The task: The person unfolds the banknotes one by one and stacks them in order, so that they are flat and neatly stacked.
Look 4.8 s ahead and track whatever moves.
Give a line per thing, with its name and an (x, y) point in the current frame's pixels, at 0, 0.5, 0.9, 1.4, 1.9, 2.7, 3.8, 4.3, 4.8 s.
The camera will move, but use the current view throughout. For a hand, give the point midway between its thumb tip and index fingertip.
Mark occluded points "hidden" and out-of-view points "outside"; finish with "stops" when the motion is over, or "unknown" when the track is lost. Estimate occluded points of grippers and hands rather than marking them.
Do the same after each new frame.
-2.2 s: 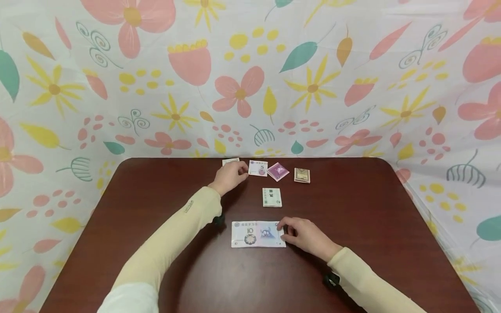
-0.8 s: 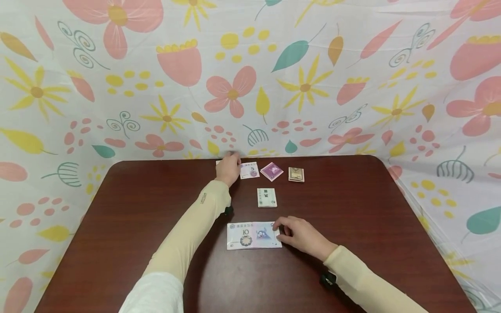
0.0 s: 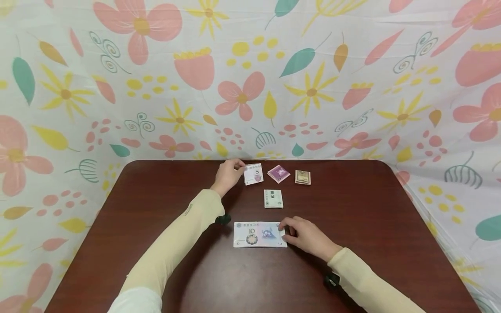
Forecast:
light purple 5 banknote: (254, 174) (253, 183) (252, 192) (254, 209) (257, 229) (259, 234) (259, 221) (260, 224) (259, 233)
left hand: (254, 168) (252, 176) (250, 185) (253, 201) (257, 217) (252, 221) (247, 220) (249, 224) (247, 235)
right hand: (290, 234) (290, 234) (290, 234) (289, 233) (285, 222) (287, 228) (288, 220) (287, 222) (286, 231)

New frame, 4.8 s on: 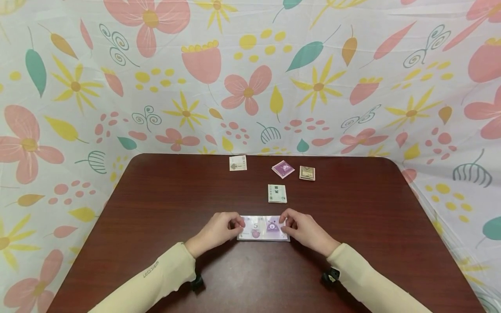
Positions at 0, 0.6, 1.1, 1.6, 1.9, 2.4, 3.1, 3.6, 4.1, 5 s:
pale green 2 banknote: (277, 193) (277, 193) (277, 193) (277, 193) (277, 193) (277, 193) (275, 195) (278, 201) (281, 201) (266, 202)
left hand: (251, 229) (250, 227) (249, 228) (248, 228) (249, 228) (249, 228) (248, 227) (249, 228) (249, 226) (261, 205)
right hand: (290, 226) (289, 225) (288, 225) (288, 227) (289, 224) (291, 195) (288, 191) (296, 196) (299, 199) (285, 205)

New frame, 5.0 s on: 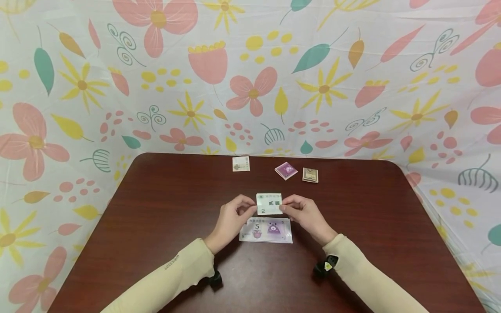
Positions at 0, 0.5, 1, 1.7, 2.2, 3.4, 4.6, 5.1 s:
pale green 2 banknote: (269, 203) (268, 204) (267, 205) (268, 208) (267, 209) (270, 208) (264, 227) (265, 228)
left hand: (264, 206) (265, 207) (265, 208) (265, 211) (263, 211) (254, 207) (252, 228) (252, 232)
right hand: (288, 207) (287, 209) (287, 207) (284, 199) (288, 201) (302, 203) (293, 223) (292, 225)

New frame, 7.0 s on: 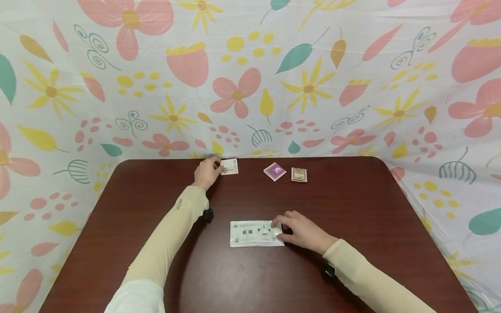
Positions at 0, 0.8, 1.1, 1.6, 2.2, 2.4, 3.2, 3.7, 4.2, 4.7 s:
cream 1 banknote: (229, 166) (228, 169) (227, 172) (229, 176) (232, 183) (232, 186) (243, 201) (253, 211) (257, 216) (256, 215)
left hand: (231, 164) (230, 168) (227, 171) (227, 174) (231, 181) (231, 184) (241, 201) (250, 213) (254, 218) (254, 216)
right hand: (283, 233) (283, 233) (283, 233) (283, 233) (283, 233) (283, 233) (282, 223) (275, 209) (274, 207) (272, 205)

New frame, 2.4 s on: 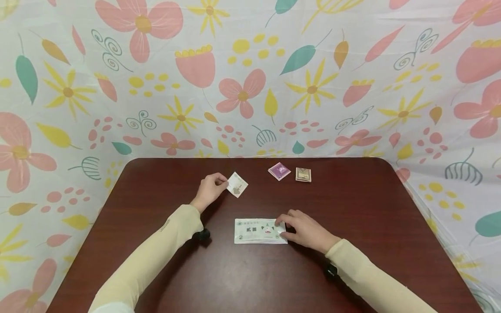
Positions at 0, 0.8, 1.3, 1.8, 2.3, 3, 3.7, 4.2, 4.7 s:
cream 1 banknote: (237, 184) (247, 199) (257, 208) (261, 213) (260, 212) (258, 212) (259, 208) (258, 205) (257, 203)
left hand: (236, 183) (245, 199) (254, 211) (258, 215) (258, 214) (255, 214) (248, 209) stops
right hand: (287, 231) (286, 221) (279, 207) (277, 205) (276, 203) (277, 204) (286, 204) (287, 200) (285, 204)

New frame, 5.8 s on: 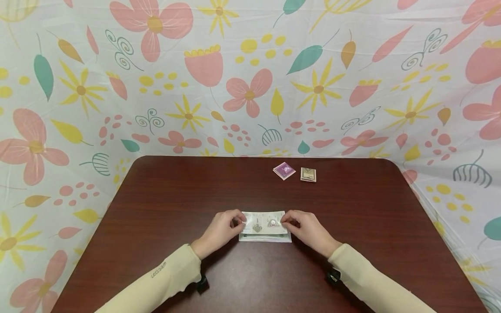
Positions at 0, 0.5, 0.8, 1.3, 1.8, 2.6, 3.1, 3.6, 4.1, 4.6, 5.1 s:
right hand: (290, 224) (289, 229) (289, 229) (289, 229) (293, 214) (298, 189) (296, 170) (292, 164) (293, 168) (292, 169) (293, 175)

